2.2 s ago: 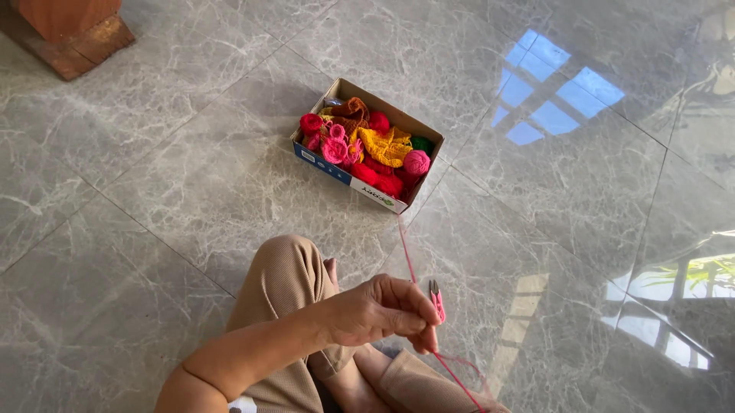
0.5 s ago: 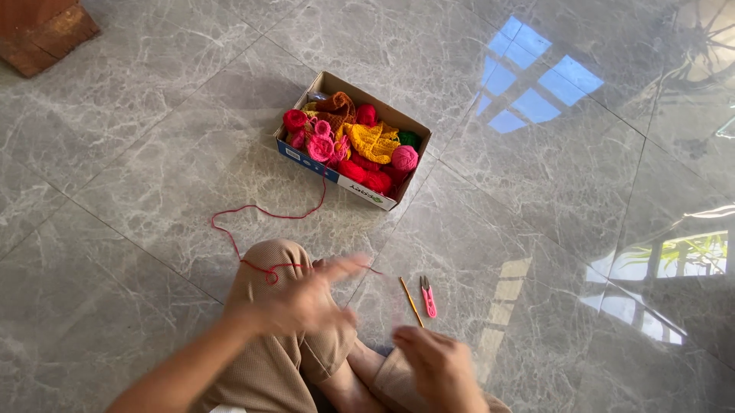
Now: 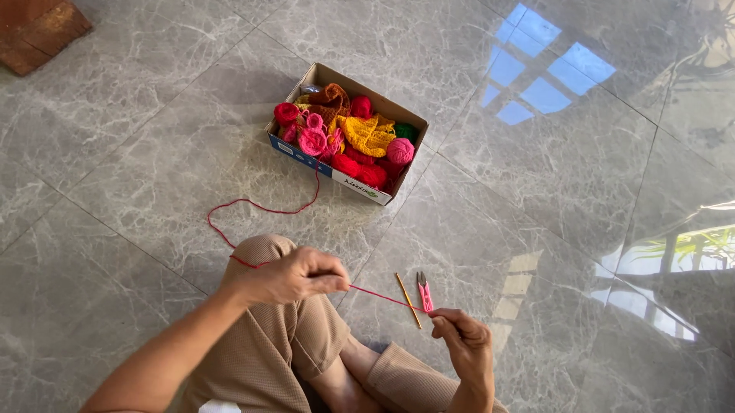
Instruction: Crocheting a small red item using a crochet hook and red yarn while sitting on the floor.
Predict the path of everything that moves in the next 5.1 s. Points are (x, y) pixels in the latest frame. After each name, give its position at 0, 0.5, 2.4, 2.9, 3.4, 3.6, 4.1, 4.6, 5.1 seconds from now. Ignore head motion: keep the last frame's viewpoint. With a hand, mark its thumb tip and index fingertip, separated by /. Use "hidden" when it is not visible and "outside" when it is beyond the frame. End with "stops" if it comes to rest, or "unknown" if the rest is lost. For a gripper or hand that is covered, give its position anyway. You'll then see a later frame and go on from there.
red yarn strand: (356, 288) (332, 248) (387, 295) (379, 287) (381, 290) (380, 289) (379, 289) (381, 287) (374, 281)
left hand: (340, 288)/(341, 293) (258, 191)/(259, 195) (407, 311)/(417, 289) unknown
right hand: (435, 321)/(433, 314) (419, 317)/(419, 310) (428, 306)/(427, 298) (443, 309)/(442, 305) (442, 308)/(442, 305) (444, 309)/(443, 304) (442, 309)/(441, 306) (446, 309)/(446, 304) (413, 304)/(409, 303)

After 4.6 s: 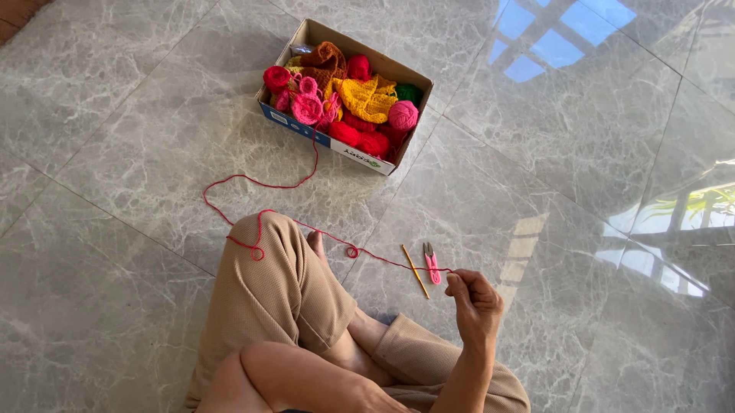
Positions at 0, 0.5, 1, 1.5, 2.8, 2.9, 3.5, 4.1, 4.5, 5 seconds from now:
red yarn strand: (384, 259) (375, 253) (392, 231) (396, 276) (382, 401) outside outside outside (385, 411) outside
golden crochet hook: (415, 272) (415, 272) (415, 272) hidden outside outside outside outside (407, 405) (408, 393)
right hand: (451, 279)/(451, 275) (417, 275)/(412, 275) (419, 267)/(425, 266) (434, 260)/(430, 257) outside outside outside outside outside outside

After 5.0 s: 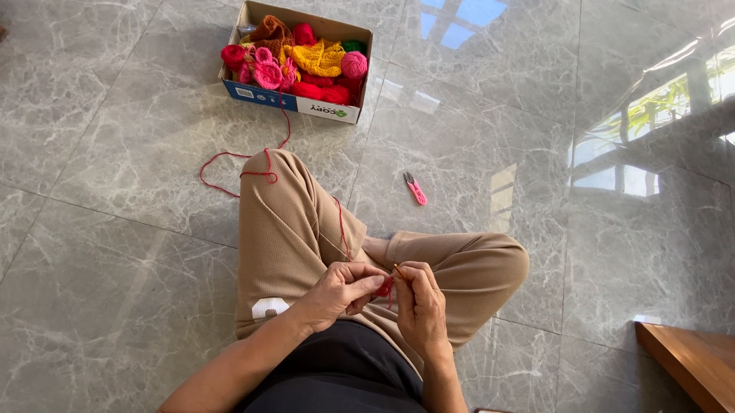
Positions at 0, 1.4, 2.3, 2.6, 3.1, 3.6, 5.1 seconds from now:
red yarn strand: (385, 288) (383, 280) (398, 278) (393, 261) (389, 259) (400, 273) (379, 258)
golden crochet hook: (401, 273) hidden (432, 266) (439, 267) (435, 271) (425, 262) (413, 286)
left hand: (380, 283)/(388, 283) (375, 290)/(385, 255) (379, 283)/(387, 280) (362, 256)/(373, 260) (356, 253)/(363, 254) (397, 293)/(403, 259) (377, 255)/(379, 258)
right hand: (396, 279)/(397, 272) (390, 285)/(388, 283) (419, 275)/(412, 272) (424, 275)/(417, 269) (426, 278)/(419, 271) (414, 275)/(407, 270) (396, 293)/(391, 291)

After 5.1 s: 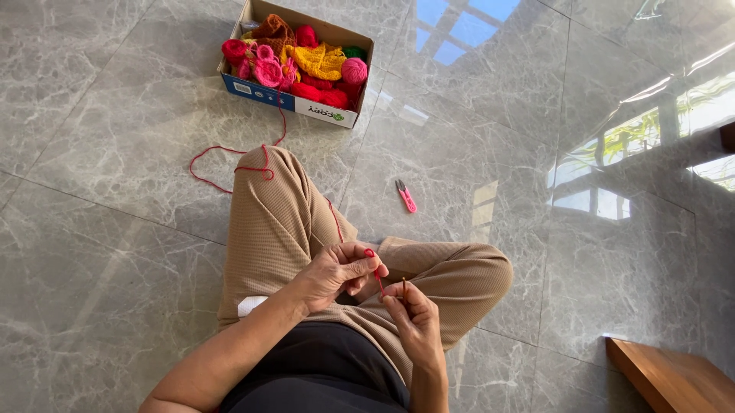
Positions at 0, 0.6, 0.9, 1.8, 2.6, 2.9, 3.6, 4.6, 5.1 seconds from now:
red yarn strand: (373, 264) (361, 260) (369, 271) (363, 270) (380, 287) (400, 287) (391, 297) (393, 274) (384, 247)
golden crochet hook: (404, 294) (446, 279) (431, 284) (415, 284) (410, 308) (445, 285) (452, 276) (458, 291) (438, 316)
left hand: (372, 261)/(374, 264) (366, 267)/(370, 269) (374, 280)/(378, 282) (369, 282)/(369, 281) (382, 298)/(381, 299) (374, 298)/(392, 270) (351, 310)/(363, 315) (366, 276)/(362, 265) (408, 302)/(383, 214)
right hand: (387, 301)/(382, 298) (466, 274)/(437, 274) (445, 282)/(424, 281) (412, 281)/(401, 275) (394, 297)/(392, 291) (448, 288)/(434, 277) (465, 277)/(454, 272) (468, 298)/(453, 293) (427, 307)/(424, 297)

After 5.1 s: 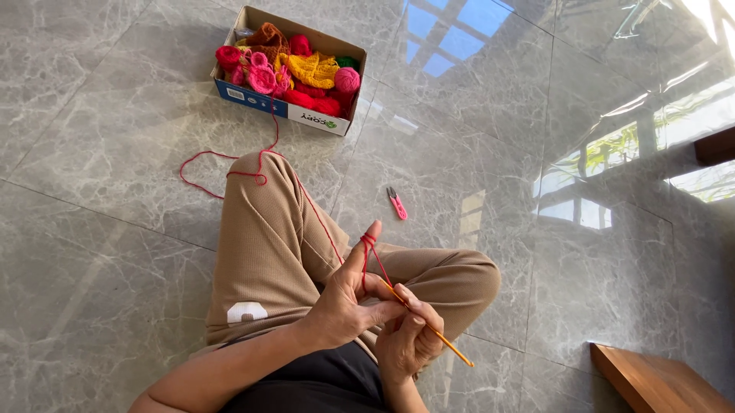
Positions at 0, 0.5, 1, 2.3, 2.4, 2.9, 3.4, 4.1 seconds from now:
red yarn strand: (377, 257) (377, 254) (374, 266) (374, 277) (375, 279) (372, 261) (369, 262) (361, 288)
golden crochet hook: (428, 326) (409, 324) (433, 332) (436, 332) (437, 326) (430, 305) (415, 318) (440, 317)
left hand: (399, 312)/(376, 224) (393, 306)/(375, 223) (379, 312)/(380, 226) (361, 291)/(378, 263) (364, 292)/(371, 268) (387, 309)/(367, 221) (391, 311)/(365, 223) (342, 281)/(333, 284)
right hand: (418, 317)/(414, 307) (397, 304)/(398, 298) (426, 330)/(420, 317) (428, 332)/(424, 321) (435, 331)/(424, 316) (428, 308)/(418, 294) (399, 306)/(395, 300) (448, 320)/(437, 319)

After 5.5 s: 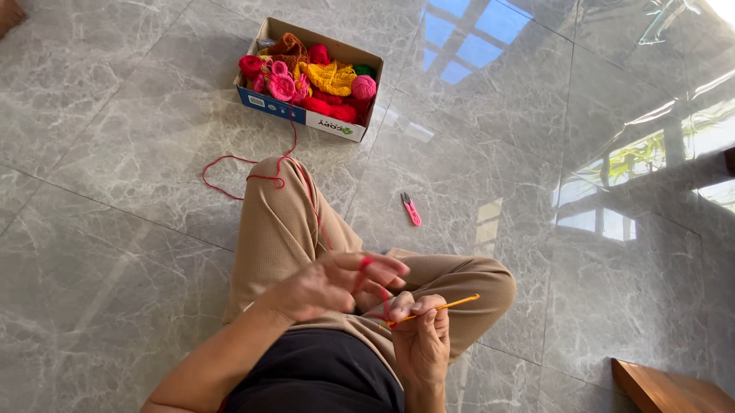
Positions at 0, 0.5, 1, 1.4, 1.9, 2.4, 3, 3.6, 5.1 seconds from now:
red yarn strand: (379, 289) (390, 270) (387, 272) (381, 273) (383, 270) (388, 267) (387, 265) (384, 271) (375, 295)
golden crochet hook: (433, 310) (446, 325) (420, 341) (431, 343) (430, 334) (429, 349) (427, 344) (450, 330) (456, 314)
left hand: (354, 310)/(371, 261) (400, 315)/(404, 255) (398, 313)/(400, 252) (381, 314)/(397, 258) (396, 328)/(400, 269) (406, 332)/(389, 234) (402, 329)/(386, 235) (385, 315)/(393, 230) (337, 270)/(347, 274)
right hand: (433, 312)/(419, 311) (436, 319)/(429, 312) (401, 310)/(400, 305) (420, 338)/(416, 328) (420, 330)/(417, 321) (418, 336)/(422, 333) (414, 329)/(416, 323) (453, 337)/(442, 322) (468, 315)/(452, 317)

